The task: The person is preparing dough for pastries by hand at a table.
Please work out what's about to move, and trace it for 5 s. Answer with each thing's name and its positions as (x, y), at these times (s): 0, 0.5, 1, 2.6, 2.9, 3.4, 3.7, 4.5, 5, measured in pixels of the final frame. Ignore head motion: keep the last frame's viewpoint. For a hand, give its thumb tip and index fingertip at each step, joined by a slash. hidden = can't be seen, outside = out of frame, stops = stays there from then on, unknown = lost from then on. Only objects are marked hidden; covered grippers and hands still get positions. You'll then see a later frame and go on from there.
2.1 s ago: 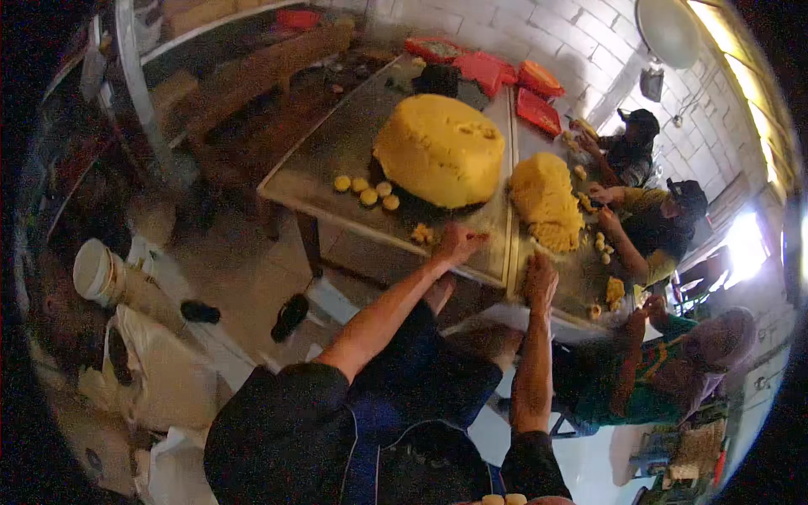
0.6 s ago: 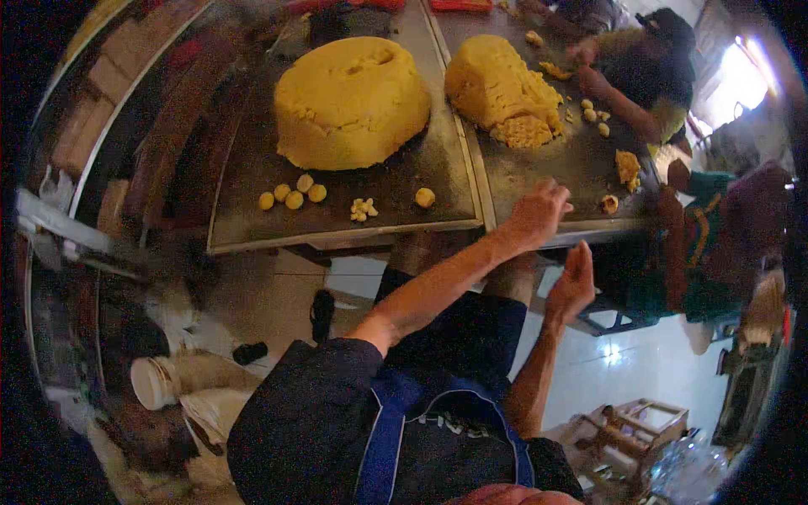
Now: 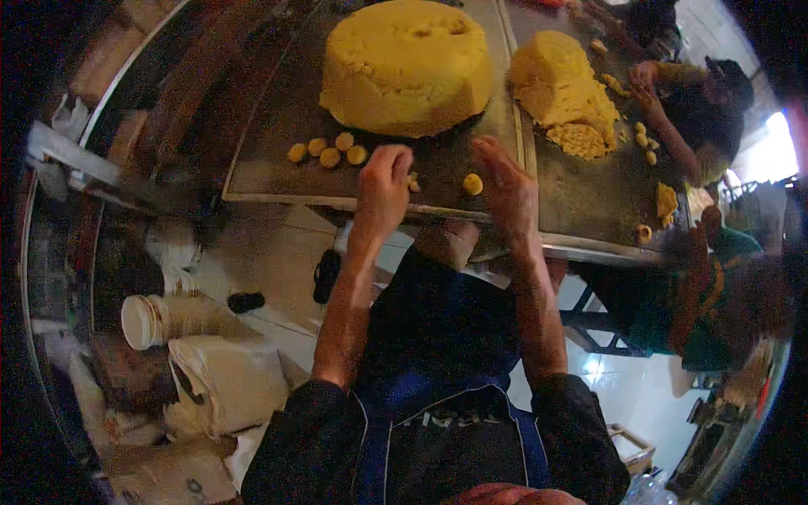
small yellow dough ball: (472, 184) (472, 184) hidden (477, 177) (473, 177) (466, 175) (308, 129) (306, 133) (305, 136)
left hand: (406, 158)/(407, 156) (421, 176)/(418, 169) (498, 145)/(493, 138) (474, 196)/(491, 168) (511, 154)/(503, 120) (468, 189)/(461, 145) (323, 128)/(302, 114) (400, 179)/(399, 174) (422, 170)/(419, 164)
right hand: (484, 163)/(484, 143) (506, 163)/(506, 147) (555, 209)/(563, 191) (568, 202)/(573, 193) (569, 201)/(573, 192) (572, 203)/(574, 192) (573, 203)/(575, 191) (549, 208)/(555, 193) (549, 211)/(556, 190)

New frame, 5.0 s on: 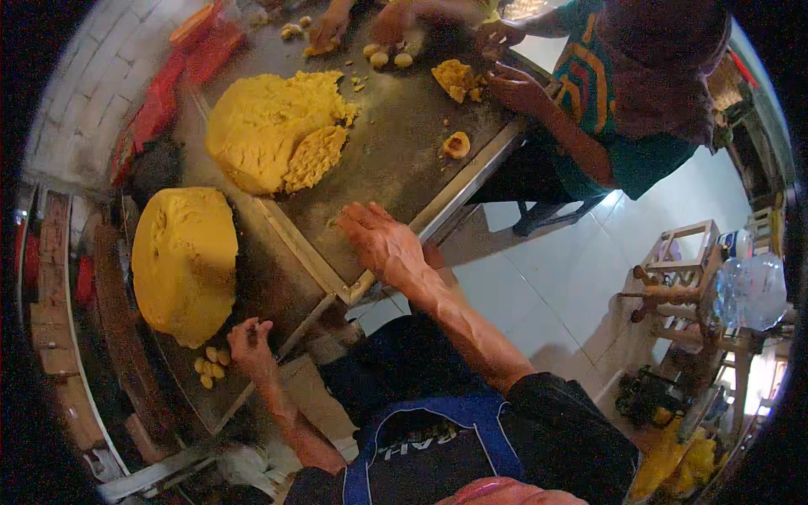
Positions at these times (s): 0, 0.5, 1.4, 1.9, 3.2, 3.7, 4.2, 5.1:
small yellow dough ball: hidden hidden hidden hidden (292, 297) (300, 289) (315, 240) (298, 272)
left hand: (261, 324)/(256, 322) (265, 324)/(261, 319) (272, 298)/(265, 290) (270, 247)/(253, 247) (290, 291)/(287, 289) (281, 275)/(270, 268) (315, 238)/(315, 242) (322, 254)/(302, 233)
right hand: (362, 242)/(345, 221) (366, 263)/(344, 233) (360, 228)/(347, 213) (356, 205)/(348, 194) (315, 285)/(313, 275) (301, 297)/(292, 284) (294, 282)/(277, 244) (299, 292)/(278, 264)

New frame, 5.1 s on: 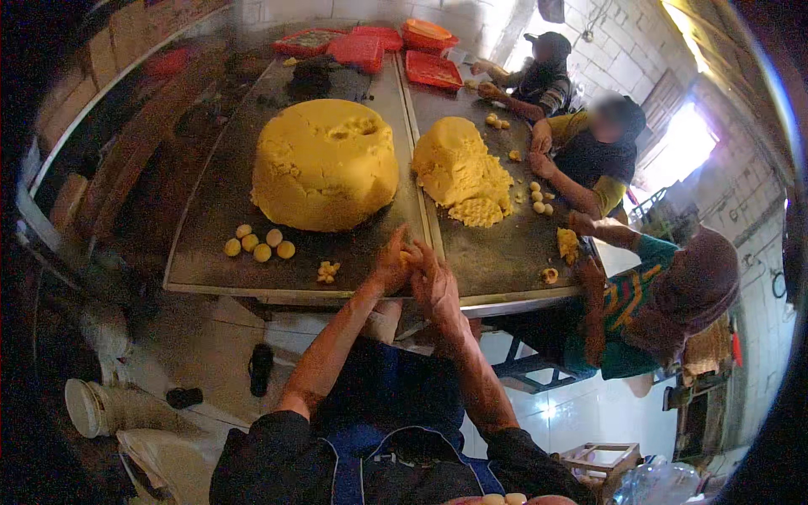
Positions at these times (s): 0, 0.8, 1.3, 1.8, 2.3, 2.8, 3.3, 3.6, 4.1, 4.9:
small yellow dough ball: (408, 256) (414, 254) (396, 244) (399, 251) hidden hidden hidden hidden hidden (366, 258)
left hand: (423, 262)/(420, 239) (435, 258)/(424, 258) (412, 235)/(410, 250) (413, 250)/(403, 257) (411, 246)/(401, 253) (403, 244)/(396, 240) (378, 233)/(370, 263) (375, 236)/(366, 263) (373, 240)/(366, 267) (386, 249)/(382, 260)
right hand: (414, 267)/(425, 239) (464, 231)/(487, 206) (484, 239)/(486, 236) (490, 255)/(498, 243) (494, 267)/(492, 255) (486, 280)/(488, 269) (448, 269)/(450, 253) (423, 274)/(420, 259) (491, 263)/(495, 259) (496, 266)/(500, 258)

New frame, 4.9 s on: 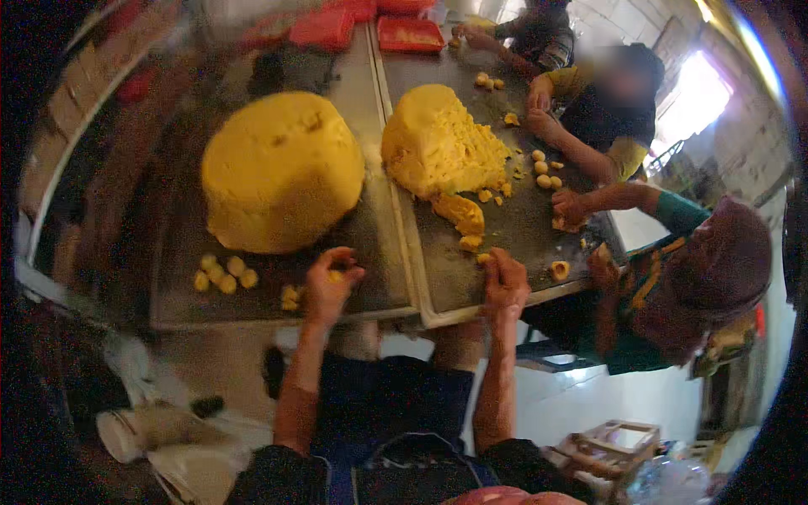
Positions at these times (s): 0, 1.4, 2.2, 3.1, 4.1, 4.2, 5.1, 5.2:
small yellow dough ball: (337, 274) hidden hidden (365, 270) (357, 276) (356, 276) (254, 277) (254, 277)
left hand: (356, 261)/(357, 272) (361, 225)/(361, 213) (367, 233)/(368, 248) (377, 277)/(369, 265) (360, 234)/(355, 217) (363, 240)/(350, 220) (293, 285)/(289, 274) (310, 288)/(306, 278)
right hand: (492, 264)/(496, 254) (503, 233)/(506, 225) (505, 237)/(512, 225) (505, 254)/(510, 245) stops

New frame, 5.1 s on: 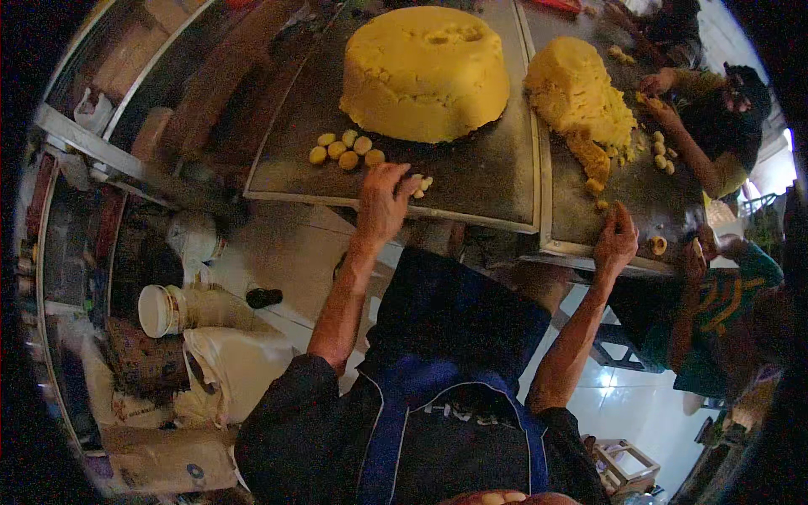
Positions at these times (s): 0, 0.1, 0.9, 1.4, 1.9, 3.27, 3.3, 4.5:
left hand: (411, 178)/(409, 167) (427, 186)/(426, 176) (485, 181)/(487, 177) (512, 164)/(508, 149) (510, 161)/(509, 146) (516, 202)/(503, 201) (519, 204)/(505, 202) (525, 186)/(521, 189)
right hand: (614, 215)/(619, 207) (613, 214)/(618, 206) (612, 214)/(621, 206) (613, 218)/(622, 211) (618, 215)/(629, 208) (507, 221)/(520, 191) (515, 220)/(528, 189) (511, 203)/(535, 170)

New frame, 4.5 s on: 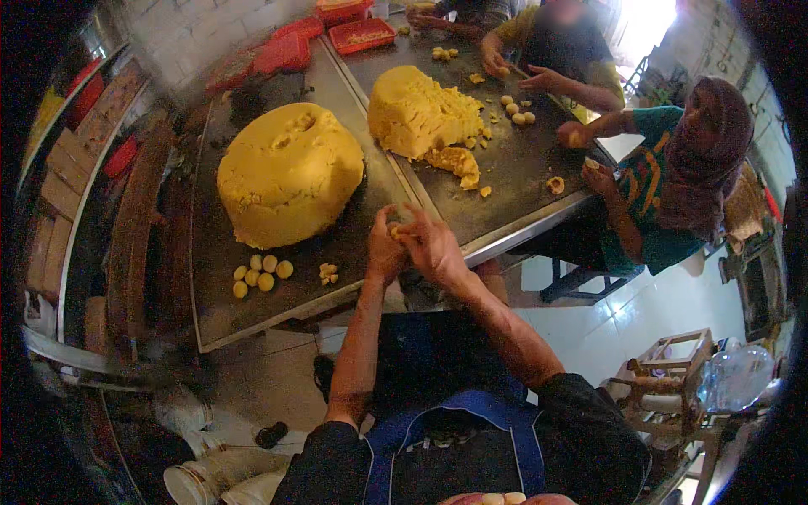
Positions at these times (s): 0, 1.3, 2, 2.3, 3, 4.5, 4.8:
small yellow dough ball: (395, 231) (396, 239) (394, 235) (393, 233) (385, 238) (361, 243) hidden
small orange-yellow filling lump: (470, 182) (470, 182) (470, 182) (470, 182) (463, 177) hidden (483, 202)
left hand: (410, 220)/(410, 224) (423, 234)/(412, 235) (416, 239)/(410, 227) (420, 233)/(406, 223) (407, 232)/(397, 237) (378, 230)/(371, 247) (373, 228)/(371, 245)
right hand: (404, 243)/(407, 204) (457, 210)/(487, 180) (410, 256)/(399, 230) (474, 199)/(490, 171) (467, 189)/(469, 177) (477, 206)/(472, 183) (477, 199)/(477, 179)

